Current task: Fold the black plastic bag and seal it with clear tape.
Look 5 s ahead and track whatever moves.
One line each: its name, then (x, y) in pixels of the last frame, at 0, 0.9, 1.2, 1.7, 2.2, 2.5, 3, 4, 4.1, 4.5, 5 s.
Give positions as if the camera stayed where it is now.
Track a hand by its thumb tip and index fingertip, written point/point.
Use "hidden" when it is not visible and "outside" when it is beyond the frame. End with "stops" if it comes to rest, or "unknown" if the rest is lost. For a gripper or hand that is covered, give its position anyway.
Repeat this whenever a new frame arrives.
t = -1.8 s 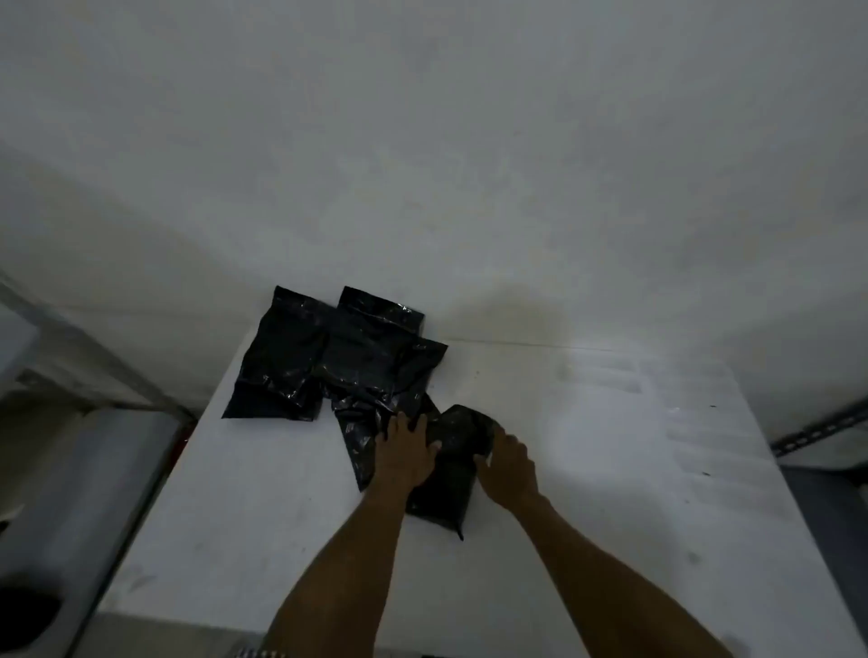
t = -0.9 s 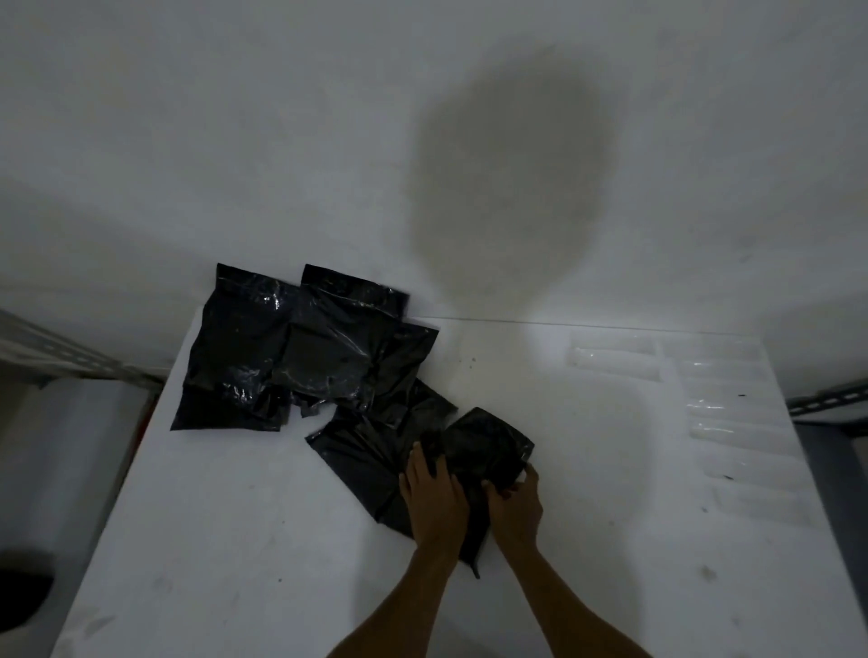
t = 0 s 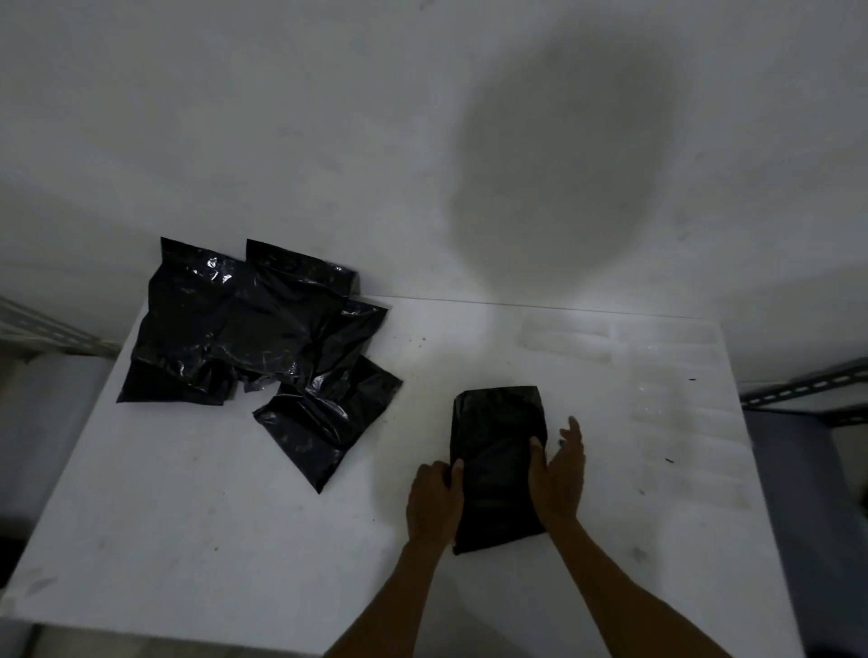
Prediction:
left hand: (461, 461)/(456, 483) (451, 429)/(449, 433) (460, 411)/(462, 421) (458, 407)/(442, 398) (475, 428)/(444, 407) (469, 442)/(440, 417) (494, 444)/(489, 411) (477, 414)/(471, 388) (471, 401)/(460, 382) (463, 396)/(468, 391) (469, 390)/(464, 391)
right hand: (538, 441)/(565, 424) (541, 434)/(555, 426) (546, 417)/(557, 409) (545, 403)/(554, 398) (538, 440)/(564, 420) (544, 444)/(569, 430) (520, 447)/(524, 424) (538, 412)/(543, 401) (551, 406)/(561, 396) (547, 401)/(562, 390) (548, 398)/(553, 396)

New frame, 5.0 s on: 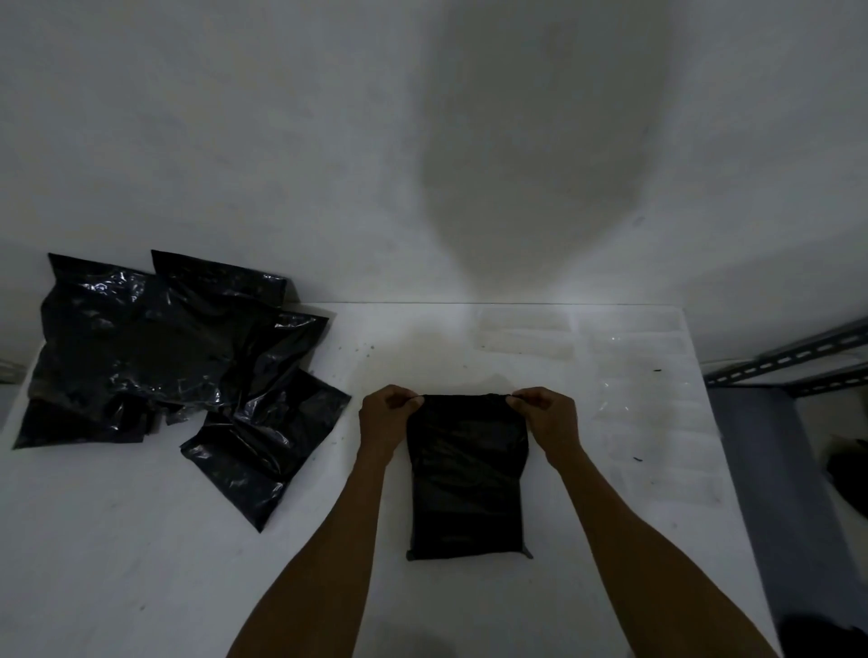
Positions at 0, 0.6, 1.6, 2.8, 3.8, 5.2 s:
black plastic bag: (468, 475) (468, 473) (468, 477) (468, 475) (468, 494) (466, 511)
left hand: (423, 402)/(417, 402) (420, 397)/(412, 390) (455, 453)/(450, 425) (419, 455)/(414, 454) (408, 474)/(412, 462) (470, 558)/(478, 522)
right hand: (509, 403)/(513, 400) (510, 396)/(520, 389) (486, 441)/(486, 432) (506, 456)/(516, 453) (526, 472)/(525, 462) (511, 492)/(516, 471)

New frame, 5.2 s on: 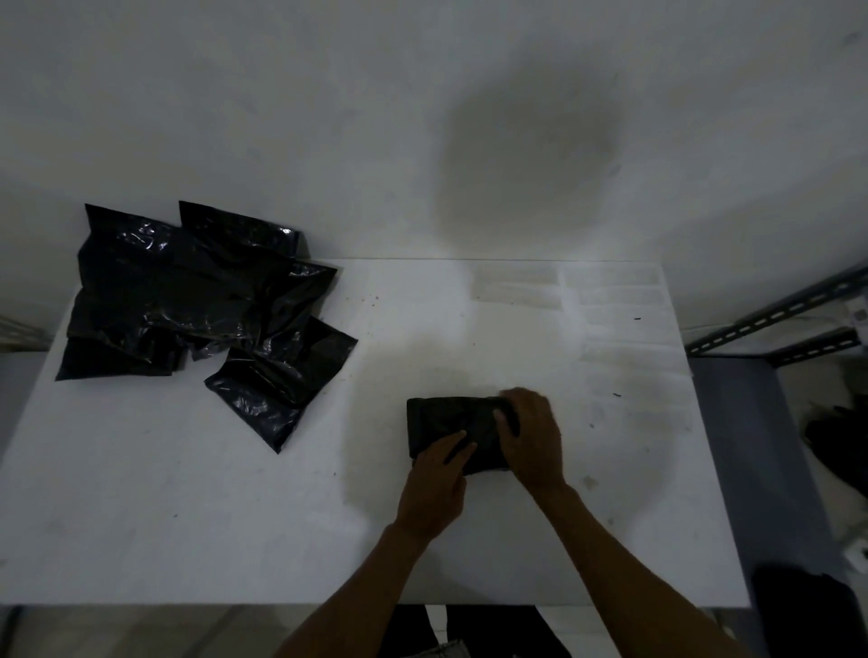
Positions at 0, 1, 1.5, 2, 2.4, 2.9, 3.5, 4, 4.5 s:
black plastic bag: (461, 431) (461, 435) (465, 433) (464, 435) (463, 436) (462, 433) (469, 398) stops
left hand: (464, 469)/(471, 440) (395, 398)/(383, 385) (460, 469)/(462, 446) (429, 444)/(409, 416) (426, 444)/(400, 418) (445, 484)/(455, 452) (439, 438)/(450, 413) (427, 394)/(406, 378) (421, 407)/(401, 392)
right hand: (500, 414)/(505, 397) (489, 462)/(485, 436) (512, 394)/(527, 387) (497, 448)/(530, 430) (494, 454)/(530, 425) (486, 469)/(492, 440) (488, 434)/(497, 410) (526, 404)/(551, 401) (523, 416)/(546, 405)

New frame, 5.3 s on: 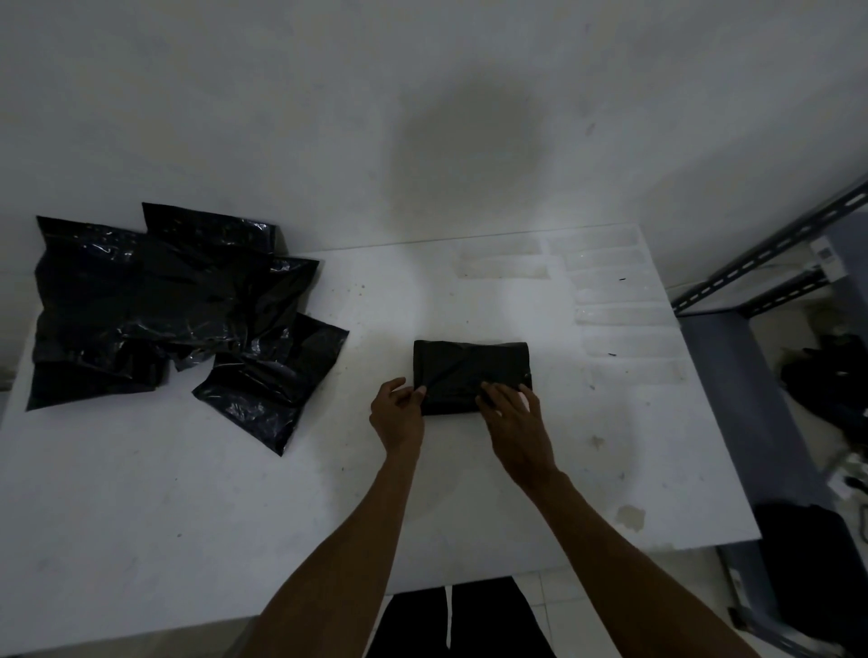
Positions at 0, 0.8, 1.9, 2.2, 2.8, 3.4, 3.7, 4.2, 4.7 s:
black plastic bag: (471, 376) (474, 365) (481, 353) stops
strip of clear tape: (503, 269) (503, 269) (508, 262) (507, 262) (518, 259) (485, 346) (484, 353) (483, 351) (475, 365)
left hand: (422, 389)/(405, 381) (457, 416)/(465, 390) (459, 403)/(465, 375) (457, 403)/(466, 374) (459, 376)/(463, 358) (432, 333)/(445, 346) (432, 333)/(440, 351) (438, 354)/(437, 356) (430, 366)/(427, 369)
right hand: (501, 423)/(484, 399) (497, 394)/(491, 379) (558, 274)/(556, 266) (556, 276)/(556, 273) (563, 272)/(557, 278) (532, 348)/(532, 353) (533, 358)/(535, 353) (535, 350)/(538, 360) (525, 363)/(531, 368)

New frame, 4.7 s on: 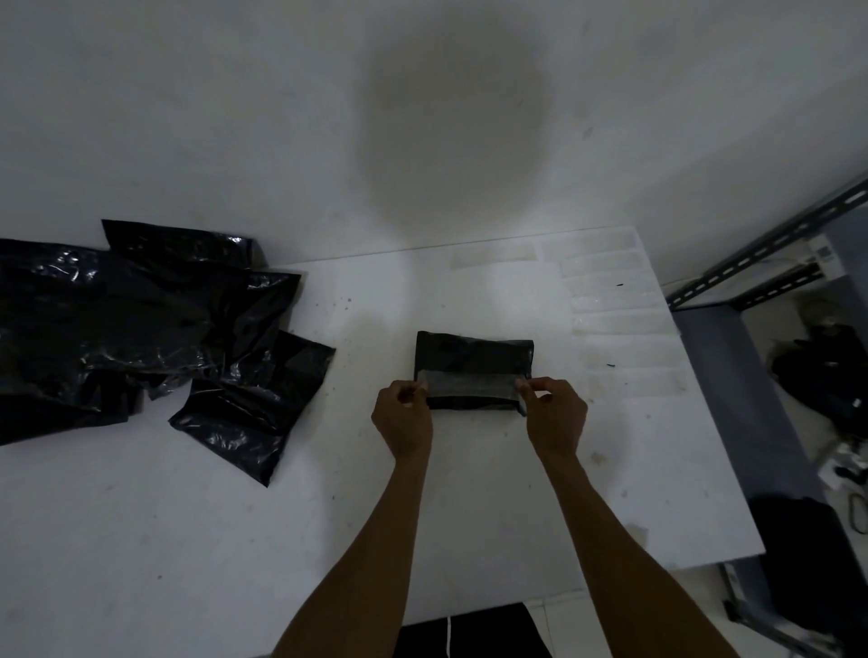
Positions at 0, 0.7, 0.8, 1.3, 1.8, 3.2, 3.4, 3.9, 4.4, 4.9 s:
left hand: (422, 386)/(419, 389) (442, 386)/(442, 380) (446, 388)/(449, 381) (437, 391)/(431, 378) (437, 397)/(428, 380) (447, 423)/(440, 379) (449, 422)/(447, 381) (448, 415)/(451, 387) (438, 395)/(430, 376) (437, 389)/(432, 391)
right hand: (522, 380)/(527, 385) (501, 391)/(504, 378) (484, 397)/(484, 386) (505, 398)/(515, 385) (510, 394)/(525, 375) (492, 422)/(490, 386) (483, 418)/(483, 391) (486, 417)/(481, 386) (492, 410)/(494, 395) (477, 397)/(497, 378)

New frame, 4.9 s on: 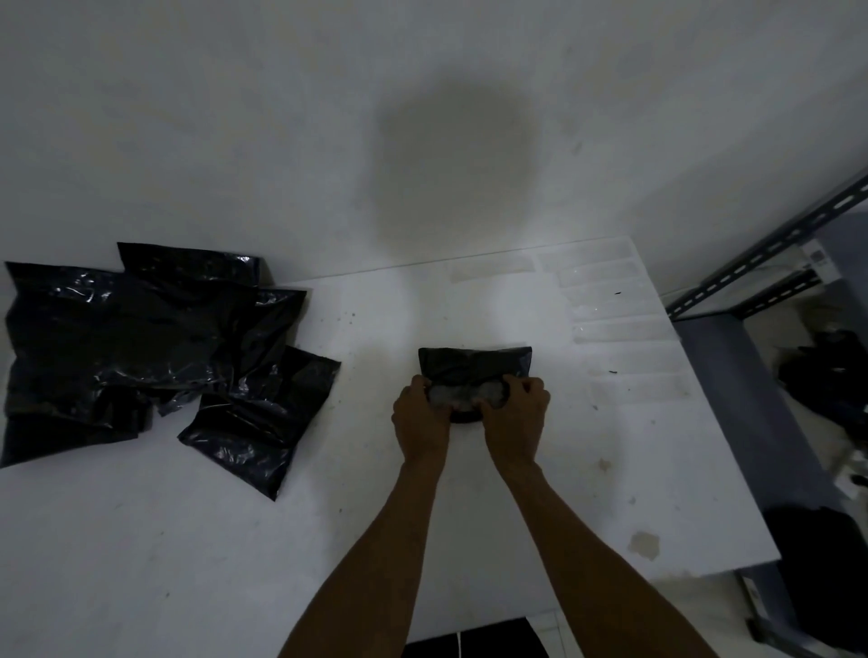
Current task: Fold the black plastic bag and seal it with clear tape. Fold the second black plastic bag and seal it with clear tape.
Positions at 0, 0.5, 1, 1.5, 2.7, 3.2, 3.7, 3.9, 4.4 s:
black plastic bag: (473, 381) (475, 382) (473, 383) (475, 386) (472, 383) (401, 297) (385, 286) stops
strip of clear tape: (468, 395) (474, 397) (471, 398) (475, 398) (470, 397) (396, 312) (380, 297) stops
left hand: (441, 399)/(437, 401) (449, 409)/(436, 373) (452, 450)/(442, 397) (439, 410)/(419, 390) (376, 379)/(359, 356) (369, 380)/(351, 354) (367, 379)/(349, 353) (354, 384)/(340, 357) (279, 436)/(251, 429)
right hand: (481, 406)/(501, 387) (509, 402)/(510, 381) (497, 433)/(499, 395) (524, 406)/(533, 393) (479, 431)/(455, 354) (407, 343)/(386, 274) (393, 319)/(364, 271) (396, 353)/(385, 309) (410, 427)/(413, 396)

